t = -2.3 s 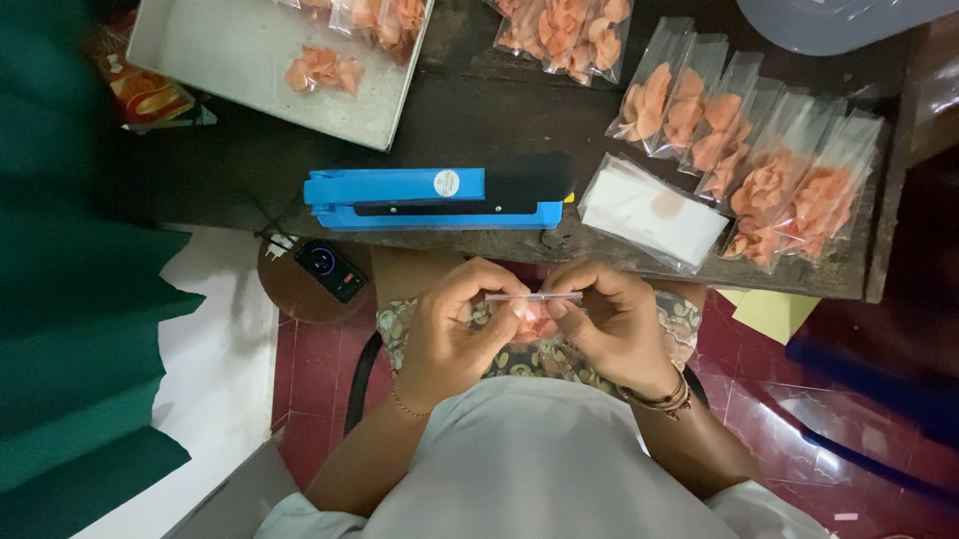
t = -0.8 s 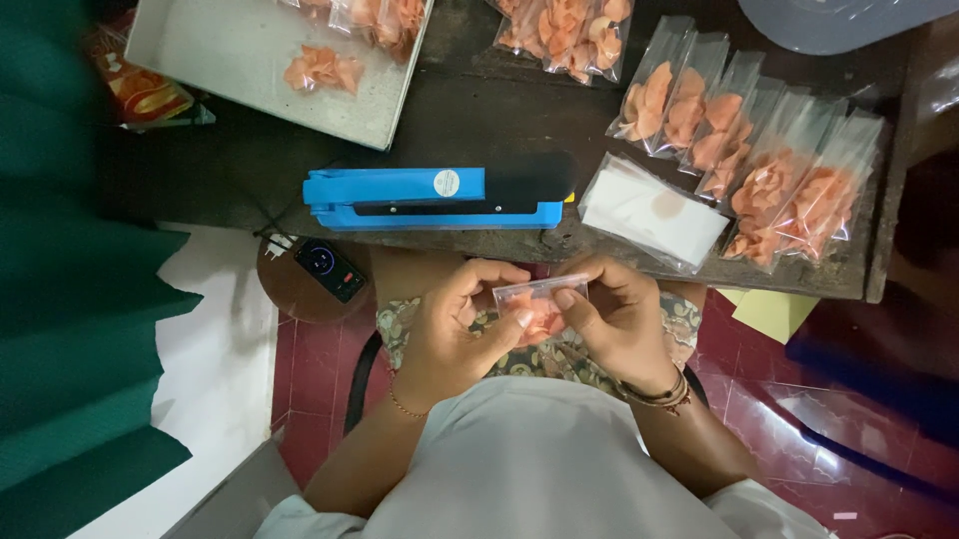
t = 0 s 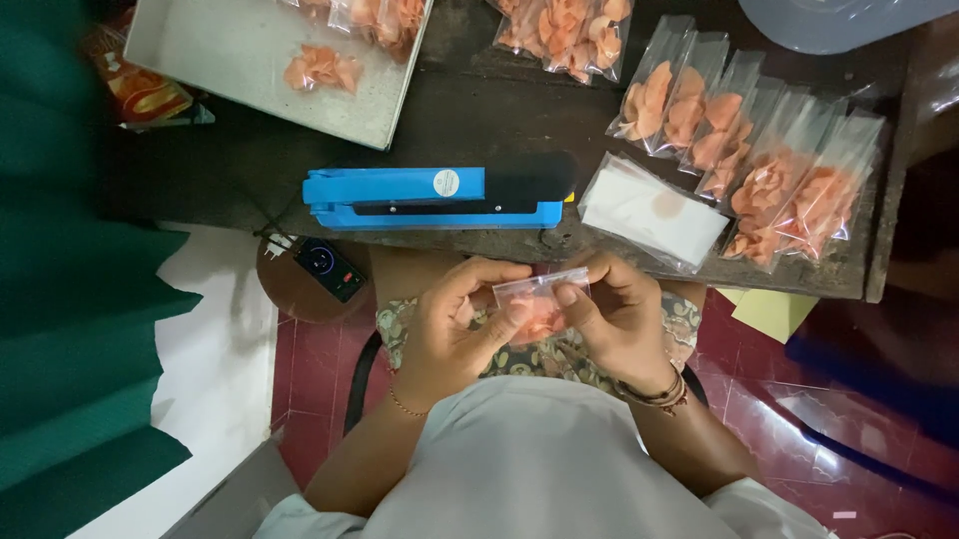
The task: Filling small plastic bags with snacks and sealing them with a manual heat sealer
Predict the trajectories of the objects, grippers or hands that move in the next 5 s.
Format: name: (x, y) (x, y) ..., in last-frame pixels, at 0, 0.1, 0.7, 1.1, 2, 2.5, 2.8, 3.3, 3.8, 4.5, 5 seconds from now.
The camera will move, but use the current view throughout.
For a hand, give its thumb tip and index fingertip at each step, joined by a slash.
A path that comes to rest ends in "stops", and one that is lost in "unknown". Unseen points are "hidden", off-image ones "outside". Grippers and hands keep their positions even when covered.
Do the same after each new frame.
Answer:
small clear bag of orange snacks: (536, 310) (536, 311) (532, 310) (529, 307) (530, 308) (529, 298) (535, 296) (518, 305) (524, 312) (532, 308) (504, 276)
left hand: (531, 303)/(528, 273) (524, 296)/(525, 279) (517, 291)/(521, 276) (512, 280)/(520, 286) (521, 297)/(524, 289) (551, 321)/(511, 252) (523, 299)/(519, 290) (489, 276)/(498, 277) (490, 281)/(499, 270) (506, 292)/(525, 287) (503, 287)/(498, 264)
right hand: (561, 282)/(569, 294) (558, 287)/(567, 294) (554, 288)/(560, 295) (548, 295)/(557, 301) (553, 286)/(557, 291) (548, 284)/(565, 290) (533, 315)/(553, 293) (534, 313)/(539, 300) (537, 305)/(545, 292) (584, 273)/(551, 274) (527, 250)/(528, 254)

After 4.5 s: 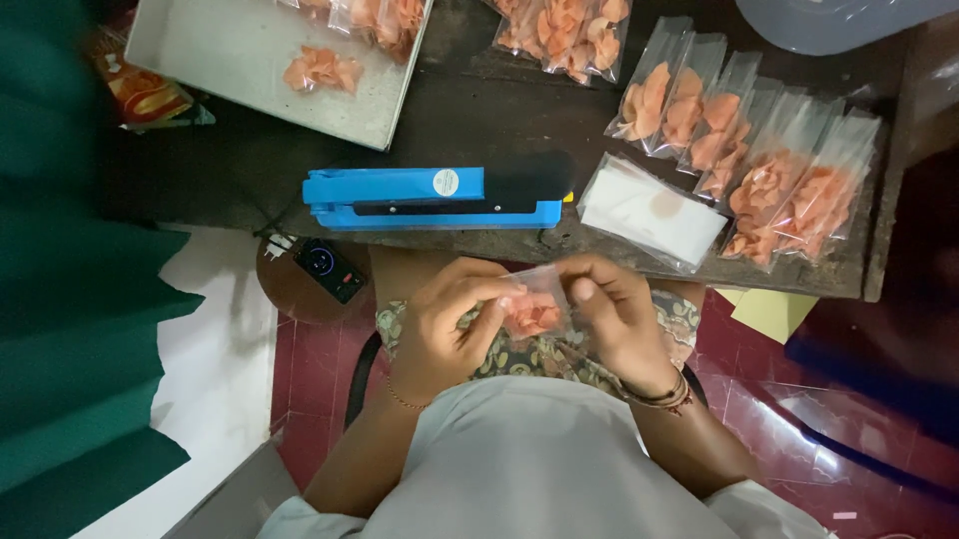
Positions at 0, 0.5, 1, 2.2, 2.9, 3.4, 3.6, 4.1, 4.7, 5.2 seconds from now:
small clear bag of orange snacks: (530, 307) (503, 276) (472, 238) stops
left hand: (505, 291)/(524, 286) (503, 287)/(497, 264) (464, 240)/(467, 250) (466, 242)/(463, 247) (463, 242)/(463, 246) (463, 242)/(466, 249) (466, 244)/(462, 247) (489, 265)/(479, 258) stops
right hand: (583, 272)/(550, 274) (526, 250)/(527, 254) (556, 241)/(545, 234) (546, 220)/(556, 173) (538, 224)/(560, 178) (523, 230)/(555, 177) (521, 231)/(553, 181) (532, 212)/(564, 161) (522, 221)/(549, 187) (520, 221)/(541, 174)

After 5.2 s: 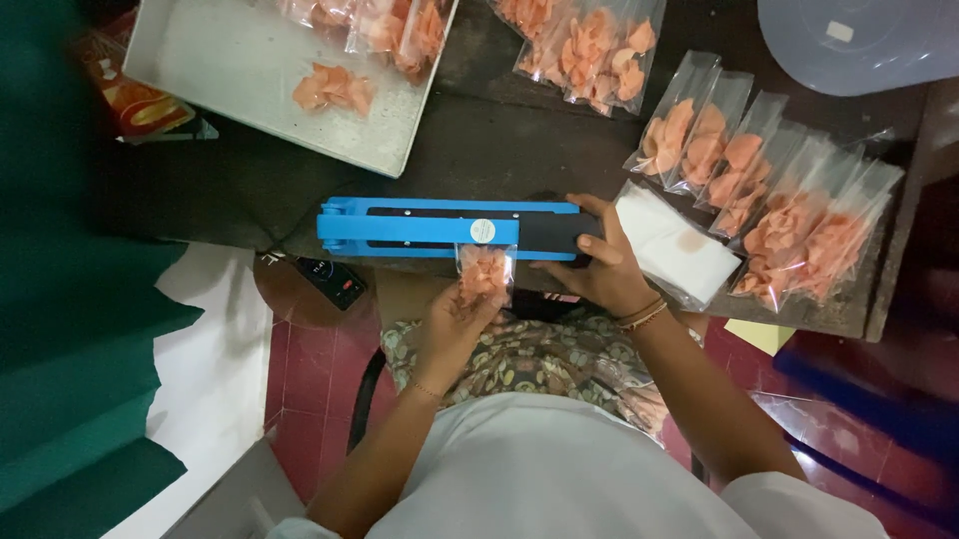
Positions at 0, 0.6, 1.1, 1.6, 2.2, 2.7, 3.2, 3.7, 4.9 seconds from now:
small clear bag of orange snacks: (485, 271) (487, 275) (487, 277) (484, 278) (489, 282) (491, 283) (507, 324) (530, 347) (407, 360)
left hand: (501, 299)/(493, 295) (496, 300)/(489, 299) (495, 295)/(484, 284) (494, 298)/(481, 287) (483, 256)/(487, 285) (478, 249)/(484, 277) (506, 307)/(504, 339) (534, 335)/(523, 356) (411, 349)/(425, 334)
right hand: (535, 255)/(561, 215) (538, 260)/(565, 217) (545, 269)/(576, 240) (601, 306)/(595, 235) (614, 305)/(608, 240) (610, 296)/(608, 236) (625, 285)/(637, 240) (561, 314)/(561, 314) (592, 314)/(589, 295)

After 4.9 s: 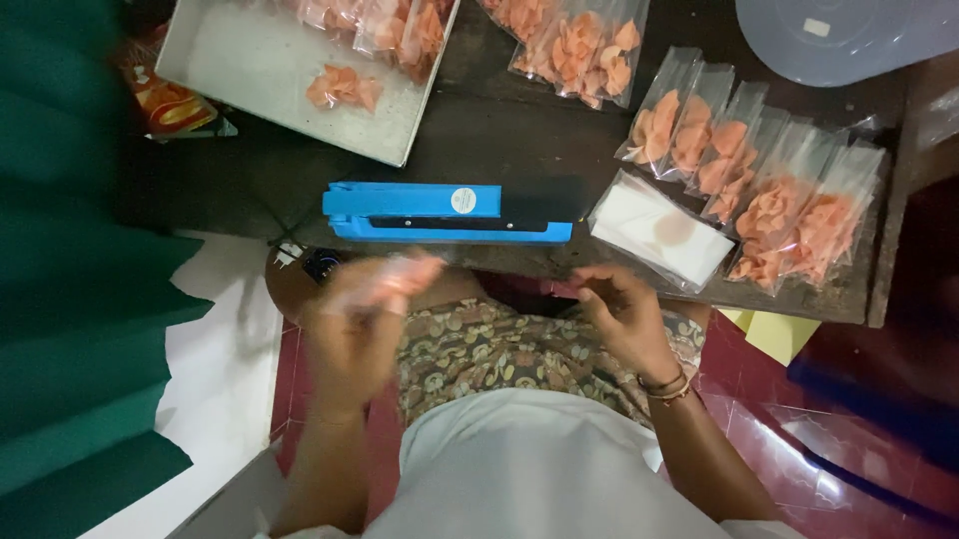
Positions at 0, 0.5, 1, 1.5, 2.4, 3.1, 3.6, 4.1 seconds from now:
small clear bag of orange snacks: (393, 280) (358, 83) (409, 72) (426, 48) stops
small clear bag of orange snacks: (345, 88) (348, 88) (351, 87) (353, 86) (339, 75) (368, 96) (401, 94) (403, 80)
left hand: (402, 295)/(416, 281) (363, 98)/(356, 114) (407, 115)/(395, 111) (347, 91)/(348, 78) (355, 93)/(294, 13) (357, 80)/(342, 41) (400, 58)/(372, 42) (438, 123)/(405, 87)
right hand: (583, 288)/(581, 271) (583, 287)/(577, 279) (589, 279)/(580, 276) (593, 276)/(584, 273) stops

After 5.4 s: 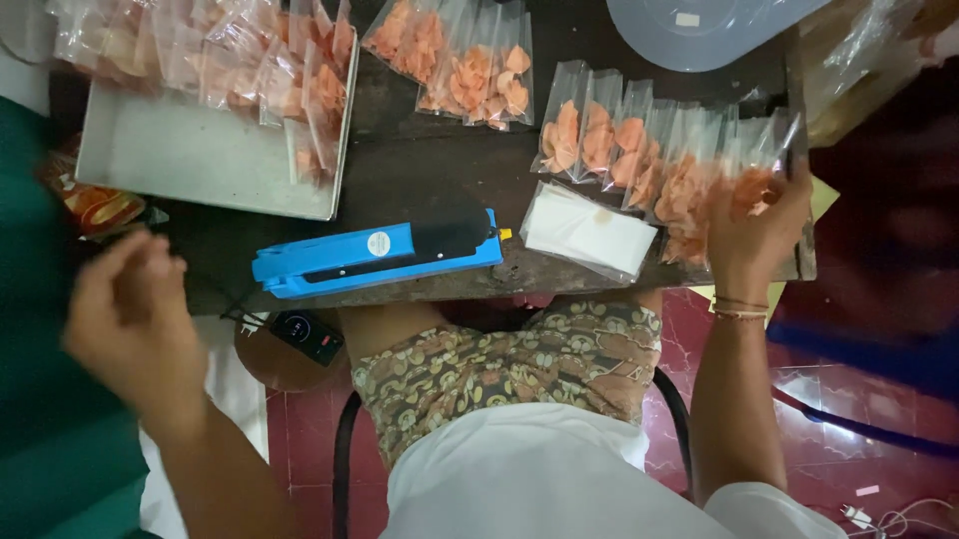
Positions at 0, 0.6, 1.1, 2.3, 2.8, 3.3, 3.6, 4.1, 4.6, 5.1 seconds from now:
small clear bag of orange snacks: (754, 183) (528, 310) (508, 328) (498, 366) (477, 344) (470, 335) (462, 331) (424, 297) (423, 291) (423, 288)
left hand: (162, 252)/(142, 235) (542, 330)/(526, 289) (503, 337)/(499, 311) (453, 326)/(471, 322) (459, 322)/(446, 281) (461, 316)/(477, 318) (451, 305)/(465, 328) (417, 265)/(415, 295) (407, 264)/(394, 284) (406, 259)/(396, 277)
right hand: (728, 180)/(797, 156) (518, 342)/(549, 309) (519, 322)/(515, 316) (515, 319)/(511, 321) (495, 316)/(495, 302) (485, 311)/(488, 281) (479, 305)/(483, 277) (493, 300)/(486, 281) (494, 294)/(490, 273) (479, 256)/(452, 226)

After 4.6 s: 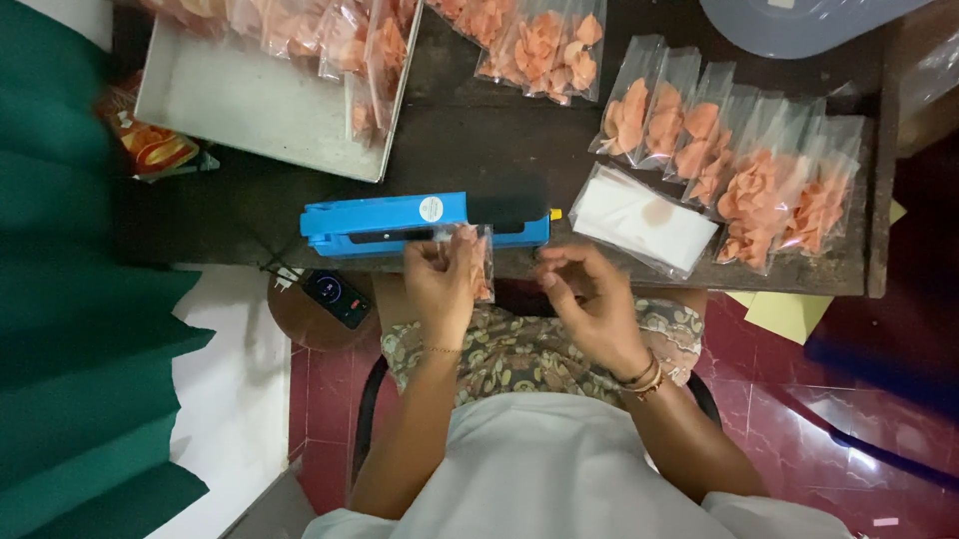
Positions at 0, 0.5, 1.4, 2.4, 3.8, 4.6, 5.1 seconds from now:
left hand: (457, 234)/(440, 254) (457, 228)/(443, 246) (465, 241)/(446, 247) (410, 274)/(395, 259) (553, 117)/(530, 92) (486, 97)/(500, 86) (474, 93)/(488, 82)
right hand: (547, 274)/(544, 251) (541, 231)/(520, 196) (574, 237)/(537, 204) (565, 242)/(536, 213) (571, 123)/(560, 75) (500, 142)/(495, 137) (499, 142)/(499, 162)

